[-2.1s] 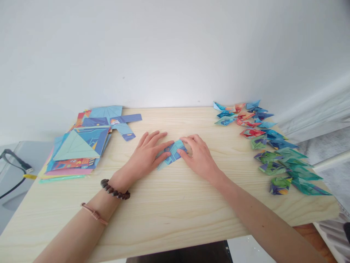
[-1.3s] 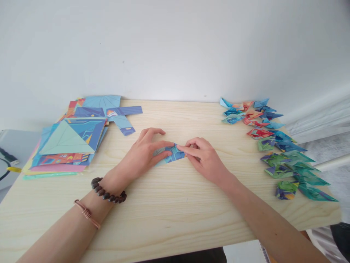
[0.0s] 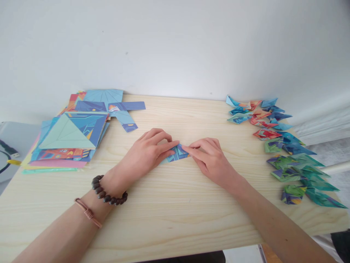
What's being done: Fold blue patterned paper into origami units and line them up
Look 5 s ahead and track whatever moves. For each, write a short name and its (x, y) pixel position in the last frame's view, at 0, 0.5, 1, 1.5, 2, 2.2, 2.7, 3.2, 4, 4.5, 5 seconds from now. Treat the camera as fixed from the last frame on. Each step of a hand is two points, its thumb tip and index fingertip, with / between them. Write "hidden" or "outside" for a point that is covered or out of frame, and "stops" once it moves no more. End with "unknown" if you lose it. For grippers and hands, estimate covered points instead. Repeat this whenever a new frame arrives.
right hand: (195, 154)/(182, 149) (195, 154)/(182, 150) (195, 154)/(182, 150) (196, 155)/(184, 153) (189, 149)/(184, 148) (189, 151)/(184, 149) (196, 152)/(192, 152) (197, 151)/(193, 151) (191, 146)/(190, 144) (197, 150)/(190, 145) (195, 149)/(189, 143)

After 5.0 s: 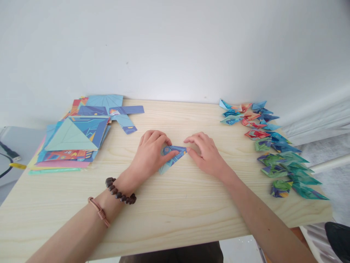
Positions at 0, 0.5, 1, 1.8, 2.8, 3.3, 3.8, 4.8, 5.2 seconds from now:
folded blue patterned origami paper: (172, 157) (167, 160) (172, 172) (173, 147) (174, 142) (174, 141) (174, 141) (177, 142) (178, 142)
left hand: (177, 152)/(171, 145) (173, 150)/(172, 150) (170, 159)/(165, 162) (166, 139)/(165, 147) (167, 159)/(175, 151) (166, 161)/(176, 152) (167, 160)/(176, 152) (168, 164)/(180, 154) (168, 163)/(176, 154)
right hand: (191, 149)/(186, 143) (183, 153)/(182, 155) (184, 155)/(183, 157) (178, 166)/(173, 158) (186, 156)/(179, 154) (185, 154)/(181, 152) (184, 156)/(180, 156) (189, 146)/(187, 149) (193, 153)/(188, 151)

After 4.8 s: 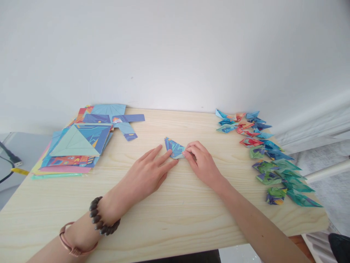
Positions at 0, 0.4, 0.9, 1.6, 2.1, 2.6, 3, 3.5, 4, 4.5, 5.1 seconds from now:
right hand: (186, 153)/(185, 156) (190, 159)/(185, 157) (187, 160)/(186, 159) (187, 151)/(188, 157) (189, 155)/(189, 156) (186, 151)/(188, 153) (186, 152)/(188, 153) (186, 152)/(189, 153) (186, 152)/(188, 152) (188, 154)/(186, 154) (193, 155)/(186, 154)

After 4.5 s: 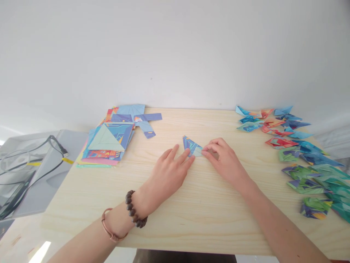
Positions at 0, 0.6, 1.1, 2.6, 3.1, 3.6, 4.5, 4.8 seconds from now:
folded blue patterned origami paper: (192, 147) (193, 147) (192, 147) (194, 156) (191, 157) (190, 160) stops
left hand: (185, 167)/(194, 158) (185, 167)/(194, 158) (185, 167)/(194, 159) (195, 169)/(201, 166) (189, 159)/(189, 149) (185, 156)/(188, 155) (181, 156)/(186, 155) (179, 159)/(192, 156)
right hand: (205, 152)/(203, 152) (211, 154)/(203, 152) (207, 154)/(202, 152) (206, 154)/(202, 151) (201, 155)/(196, 149) (200, 157)/(197, 153) stops

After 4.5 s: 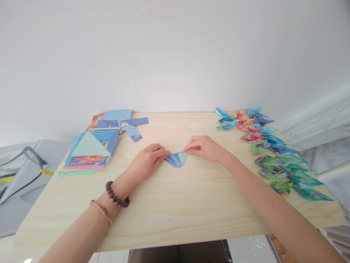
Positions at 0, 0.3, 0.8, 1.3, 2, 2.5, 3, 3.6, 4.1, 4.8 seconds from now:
folded blue patterned origami paper: (176, 159) (177, 159) (179, 159) (178, 160) (176, 161) (176, 168) (175, 169) (173, 169) (176, 158) (176, 161)
left hand: (167, 156)/(172, 155) (165, 159)/(177, 155) (165, 161)/(180, 158) (162, 165)/(173, 157) (168, 160)/(166, 155) (171, 163)/(171, 158) (171, 162)/(173, 164) (171, 162)/(172, 165) (167, 162)/(172, 159) (166, 167)/(170, 167)
right hand: (188, 152)/(183, 152) (191, 154)/(182, 154) (194, 154)/(185, 155) (195, 158)/(186, 155) (188, 159)/(185, 158) (184, 162)/(184, 161) (184, 164)/(183, 163) (182, 163)/(180, 161) (185, 159)/(182, 158) (188, 166)/(185, 167)

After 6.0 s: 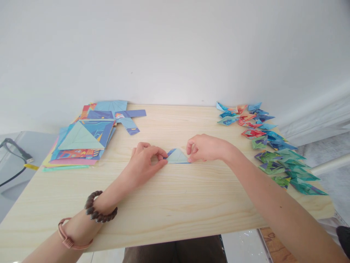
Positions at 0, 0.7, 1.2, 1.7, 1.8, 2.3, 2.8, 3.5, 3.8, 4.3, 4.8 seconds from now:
folded blue patterned origami paper: (177, 156) (178, 156) (177, 157) (177, 156) (177, 156) (174, 154) (169, 146) (169, 149) (169, 154) (169, 152) (167, 149)
left hand: (166, 160)/(166, 157) (156, 161)/(177, 163) (151, 163)/(179, 166) (152, 162)/(178, 164) (153, 162)/(177, 164) (159, 161)/(174, 154) (159, 153)/(162, 146) (155, 149)/(153, 145) (155, 150)/(151, 148) (153, 150)/(152, 147) (151, 149)/(153, 150)
right hand: (192, 160)/(190, 156) (192, 162)/(194, 154) (191, 163)/(194, 154) (192, 163)/(194, 156) (192, 162)/(194, 155) (182, 161)/(184, 151) (177, 153)/(178, 150) (177, 155)/(174, 151) (173, 162)/(171, 155) (173, 161)/(170, 155) (176, 153)/(172, 151)

